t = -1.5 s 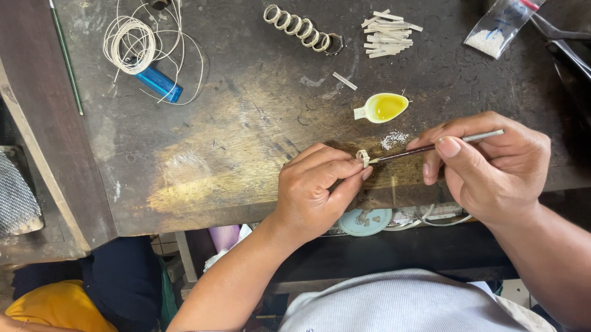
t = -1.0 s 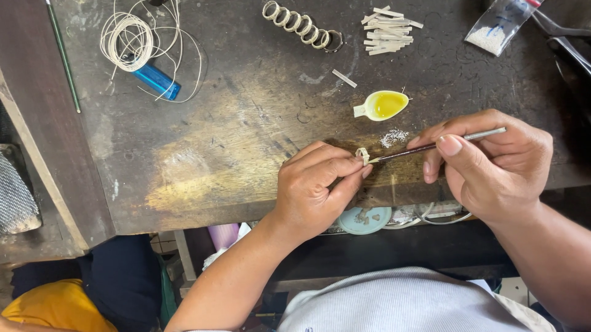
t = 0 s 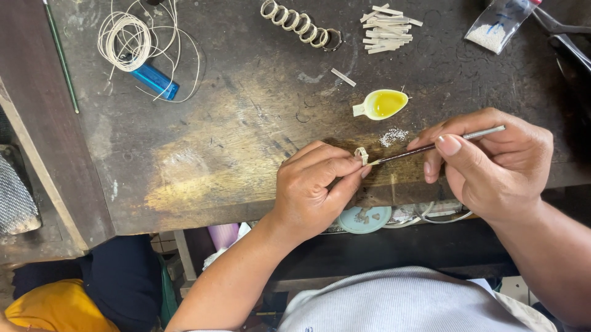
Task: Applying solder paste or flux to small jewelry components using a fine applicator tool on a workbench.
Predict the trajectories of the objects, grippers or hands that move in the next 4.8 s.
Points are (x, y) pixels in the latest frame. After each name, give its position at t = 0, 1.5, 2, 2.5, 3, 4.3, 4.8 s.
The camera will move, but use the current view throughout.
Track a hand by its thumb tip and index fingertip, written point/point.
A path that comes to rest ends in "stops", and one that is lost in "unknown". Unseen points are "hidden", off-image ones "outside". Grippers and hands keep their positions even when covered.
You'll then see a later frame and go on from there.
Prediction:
thin brown brush with silver end: (434, 146) (438, 180) (509, 192) (445, 143) (433, 143) stops
right hand: (439, 137)/(437, 140) (445, 199)/(435, 203) (497, 197)/(507, 194) (454, 140)/(445, 137) (441, 141)/(433, 138) stops

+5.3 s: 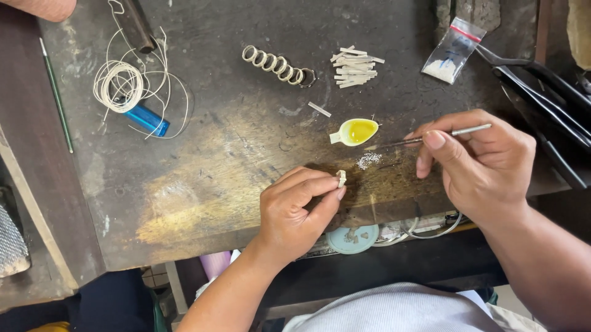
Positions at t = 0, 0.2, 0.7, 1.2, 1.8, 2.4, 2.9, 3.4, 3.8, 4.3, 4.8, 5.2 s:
small ornate silver ring: (341, 178) (342, 178) (342, 175) (342, 180) (348, 198) (348, 198) (345, 181) (333, 179) (331, 180) (339, 183) (340, 179) (343, 175)
thin brown brush with silver end: (425, 138) (422, 122) (415, 122) (420, 123) (408, 167) (401, 171) (420, 160) (398, 167) (394, 170) (435, 147) (439, 132) (439, 128)
right hand: (428, 134)/(423, 135) (426, 116)/(426, 118) (413, 117)/(416, 118) (421, 116)/(426, 119) (414, 160)/(410, 164) (405, 167)/(399, 169) (428, 157)/(423, 159) (406, 170)/(399, 165) (402, 173)/(393, 167) (437, 143)/(435, 142) (431, 127)/(434, 128) (433, 122)/(433, 125)

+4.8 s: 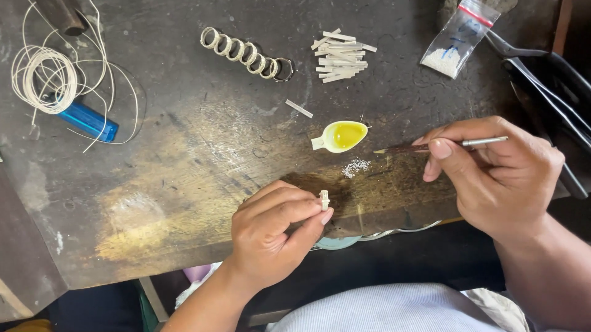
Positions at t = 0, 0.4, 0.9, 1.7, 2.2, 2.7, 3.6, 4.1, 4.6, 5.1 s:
thin brown brush with silver end: (440, 146) (441, 143) (444, 144) (407, 183) (401, 187) stops
left hand: (331, 208)/(320, 210) (333, 203)/(323, 206) (332, 204)/(322, 207) (332, 215)/(327, 220) stops
right hand: (432, 141)/(435, 140) (435, 136)/(435, 138) (437, 134)/(437, 138) (416, 178)/(409, 182) (407, 181)/(399, 182) stops

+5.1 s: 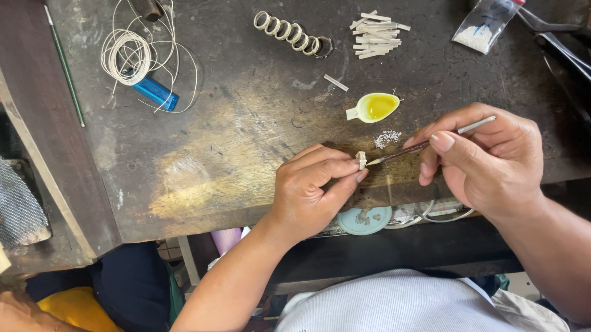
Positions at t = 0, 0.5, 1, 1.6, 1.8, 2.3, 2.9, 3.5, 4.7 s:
thin brown brush with silver end: (429, 142) (430, 142) (437, 143) (428, 145) (429, 144) (432, 145) (430, 145) (428, 148) (441, 140)
right hand: (433, 137)/(427, 139) (434, 136)/(427, 138) (439, 141)/(433, 137) (428, 149)/(425, 141) (429, 147)/(426, 140) (435, 145)/(430, 138) (432, 144)/(426, 138) (428, 149)/(421, 140) (446, 137)/(438, 136)

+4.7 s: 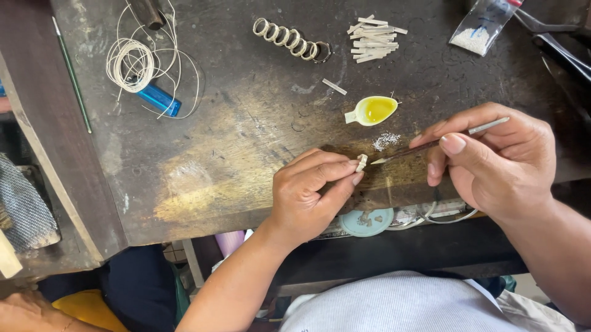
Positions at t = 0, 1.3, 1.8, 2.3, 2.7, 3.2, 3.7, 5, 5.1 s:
small ornate silver ring: (361, 163) (351, 156) stops
thin brown brush with silver end: (440, 141) (451, 164) (434, 175) (436, 170) (439, 168) (447, 164) (436, 169) (446, 168) (445, 172)
left hand: (360, 172)/(358, 170) (350, 162)/(347, 156) stops
right hand: (444, 138)/(437, 137) (456, 144)/(426, 142) (437, 155)/(407, 151) (449, 149)/(412, 141) (453, 151)/(414, 143) (459, 143)/(421, 143) (445, 151)/(415, 141) (450, 144)/(421, 147) (448, 146)/(420, 148)

